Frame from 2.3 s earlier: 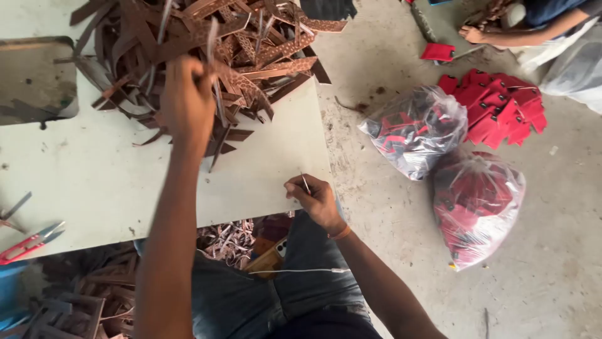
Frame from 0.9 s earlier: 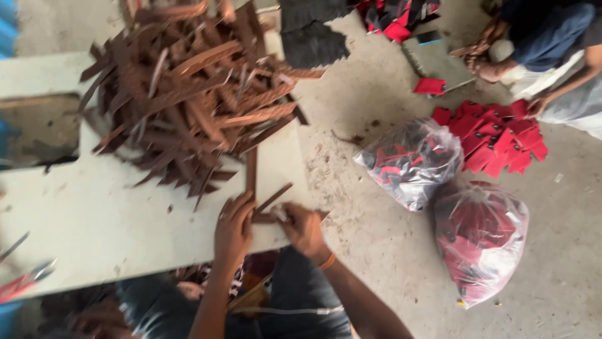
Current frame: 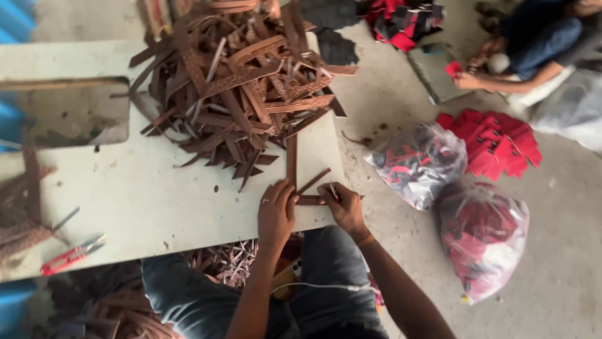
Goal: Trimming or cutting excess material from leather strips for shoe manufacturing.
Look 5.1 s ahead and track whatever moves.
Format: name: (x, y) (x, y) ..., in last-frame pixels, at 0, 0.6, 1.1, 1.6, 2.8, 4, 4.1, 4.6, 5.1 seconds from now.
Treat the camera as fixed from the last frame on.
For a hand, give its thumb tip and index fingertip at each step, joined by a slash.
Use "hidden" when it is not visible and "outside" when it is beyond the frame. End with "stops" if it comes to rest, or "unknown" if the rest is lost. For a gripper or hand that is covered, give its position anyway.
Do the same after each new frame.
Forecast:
red thread snips: (334, 192) (323, 194) (319, 184) (318, 199) (301, 212) stops
V-shaped brown leather strap: (293, 181) (287, 181) (285, 181) (296, 188) (289, 192) (287, 195) stops
left hand: (295, 196)/(291, 186) (286, 199)/(282, 189) (289, 207)/(287, 198) (299, 213)/(293, 201) (280, 204)/(282, 205) (281, 208)/(282, 207) (280, 207)/(282, 207) (277, 208)/(282, 206) (280, 213)/(280, 208)
right hand: (321, 189)/(320, 188) (311, 195)/(315, 196) (311, 186)/(316, 175) (301, 210)/(301, 210) (300, 213)/(298, 205) (296, 213)/(301, 207) (296, 214)/(300, 207) (295, 211)/(299, 204) (295, 212)/(297, 204)

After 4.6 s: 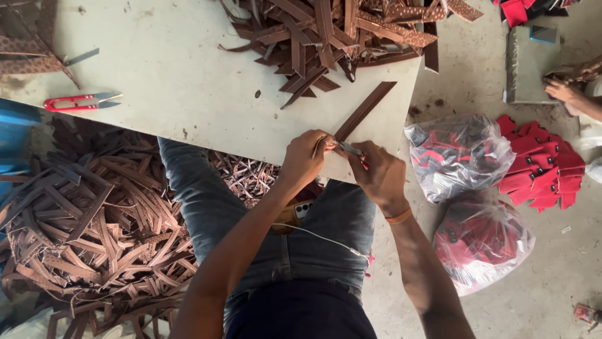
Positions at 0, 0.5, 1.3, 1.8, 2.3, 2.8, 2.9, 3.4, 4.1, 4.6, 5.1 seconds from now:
red thread snips: (355, 153) (353, 156) (351, 151) (349, 152) (346, 151) (347, 155) (345, 154) (369, 180) (388, 142) (421, 95) (396, 142)
V-shaped brown leather strap: (345, 132) (344, 132) (343, 130) (343, 133) (338, 132) (337, 135) (344, 134) (362, 159) (95, 168) hidden hidden
V-shaped brown leather strap: hidden hidden hidden hidden hidden hidden hidden hidden hidden (396, 27) (313, 143)
left hand: (327, 140)/(330, 141) (328, 147)/(330, 142) (325, 148)/(326, 143) (321, 136)/(320, 142) (319, 145)/(319, 140) (307, 137)/(315, 143) (313, 142)/(320, 148) (241, 184)/(235, 181) (125, 198)/(138, 189) (286, 192)/(295, 193) (326, 151)/(330, 135)
right hand: (350, 154)/(357, 149) (350, 155)/(355, 147) (347, 151)/(352, 145) (344, 152)/(350, 147) (340, 151)/(346, 145) (335, 156)/(346, 145) (336, 161)/(348, 149) (358, 185)/(363, 169) (382, 137)/(380, 132) (405, 80)/(408, 82) (382, 197)/(374, 192)

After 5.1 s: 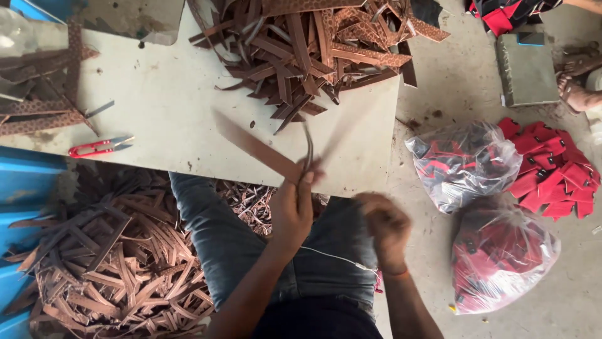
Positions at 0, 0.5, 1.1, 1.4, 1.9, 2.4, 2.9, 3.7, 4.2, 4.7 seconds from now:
red thread snips: (376, 158) (366, 194) (372, 180) (359, 164) (355, 168) (365, 165) (362, 181) (335, 178) (337, 178) (340, 181)
V-shaped brown leather strap: (297, 169) (312, 151) (323, 153) (299, 156) (324, 161) (327, 161) (327, 162) (327, 157) (328, 159) (332, 163)
left hand: (310, 175)/(313, 160) (298, 172)/(310, 149) (321, 172)/(321, 163) (290, 165)/(292, 159) (323, 174)/(318, 168) (321, 182)/(321, 170) (321, 171)/(320, 170) (319, 166)/(316, 167) (319, 186)/(323, 177) (319, 173)/(321, 172)
right hand: (372, 212)/(364, 208) (358, 189)/(360, 175) (357, 176)/(361, 164) (346, 161)/(356, 156) (345, 169)/(355, 161) (345, 165)/(346, 162) (347, 179)/(354, 163) (332, 174)/(330, 170) (332, 173)/(331, 168) (339, 182)/(341, 174)

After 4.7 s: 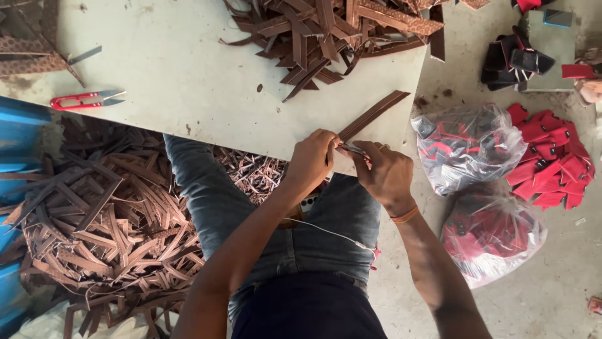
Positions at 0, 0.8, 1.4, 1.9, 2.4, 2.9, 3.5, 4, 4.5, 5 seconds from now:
red thread snips: (357, 153) (360, 154) (353, 148) (354, 150) (352, 149) (357, 152) (350, 147) (346, 149) stops
V-shaped brown leather strap: (350, 132) (348, 132) (346, 131) (348, 133) (348, 132) (344, 132) (341, 132) stops
left hand: (334, 141)/(335, 140) (330, 139)/(333, 139) (333, 160)/(339, 148) (329, 138)/(331, 137) (329, 135)/(332, 138) (326, 134)/(329, 138) (319, 140)/(322, 138) (317, 136)/(319, 139) stops
right hand: (356, 154)/(359, 146) (356, 153)/(362, 145) (351, 148)/(358, 146) (353, 152)/(362, 147) (347, 149)/(358, 148) (352, 151)/(361, 147) (347, 150)/(356, 145) (341, 149)/(352, 147) stops

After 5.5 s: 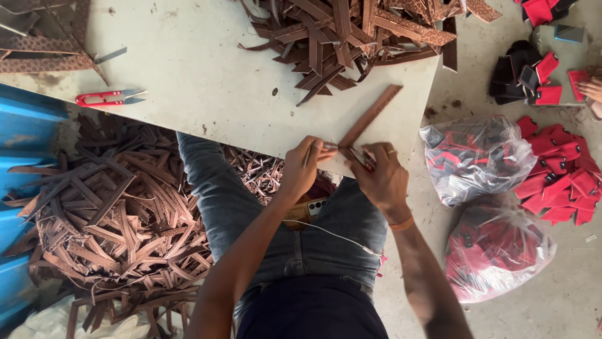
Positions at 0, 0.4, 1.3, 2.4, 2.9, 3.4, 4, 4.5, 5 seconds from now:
red thread snips: (362, 158) (390, 181) (384, 152) (465, 165) (399, 141) (391, 139) (387, 157) (369, 156) (370, 155)
V-shaped brown leather strap: (350, 139) (382, 163) hidden hidden hidden hidden hidden hidden hidden
left hand: (319, 142)/(326, 149) (242, 162)/(253, 162) (209, 157)/(218, 157) (347, 148)/(350, 141) (351, 143)/(346, 133) (353, 148)/(349, 135) (348, 150)/(349, 139) stops
right hand: (348, 159)/(365, 149) (375, 177)/(377, 174) (368, 146)/(363, 146) (456, 155)/(450, 152) (390, 141)/(392, 140) (385, 141)/(393, 137) (368, 155)/(375, 141) (366, 155)/(368, 145) (366, 153)/(368, 146)

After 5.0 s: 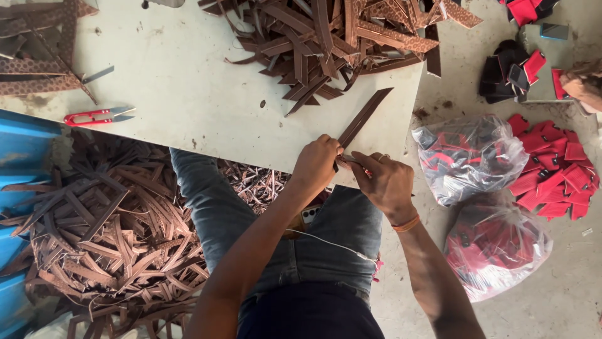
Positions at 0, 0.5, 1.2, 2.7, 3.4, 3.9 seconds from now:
left hand: (336, 156)/(334, 151) (336, 149)/(335, 150) (336, 151)/(336, 149) (334, 155)/(337, 153) (328, 150)/(332, 149) (326, 144)/(331, 150)

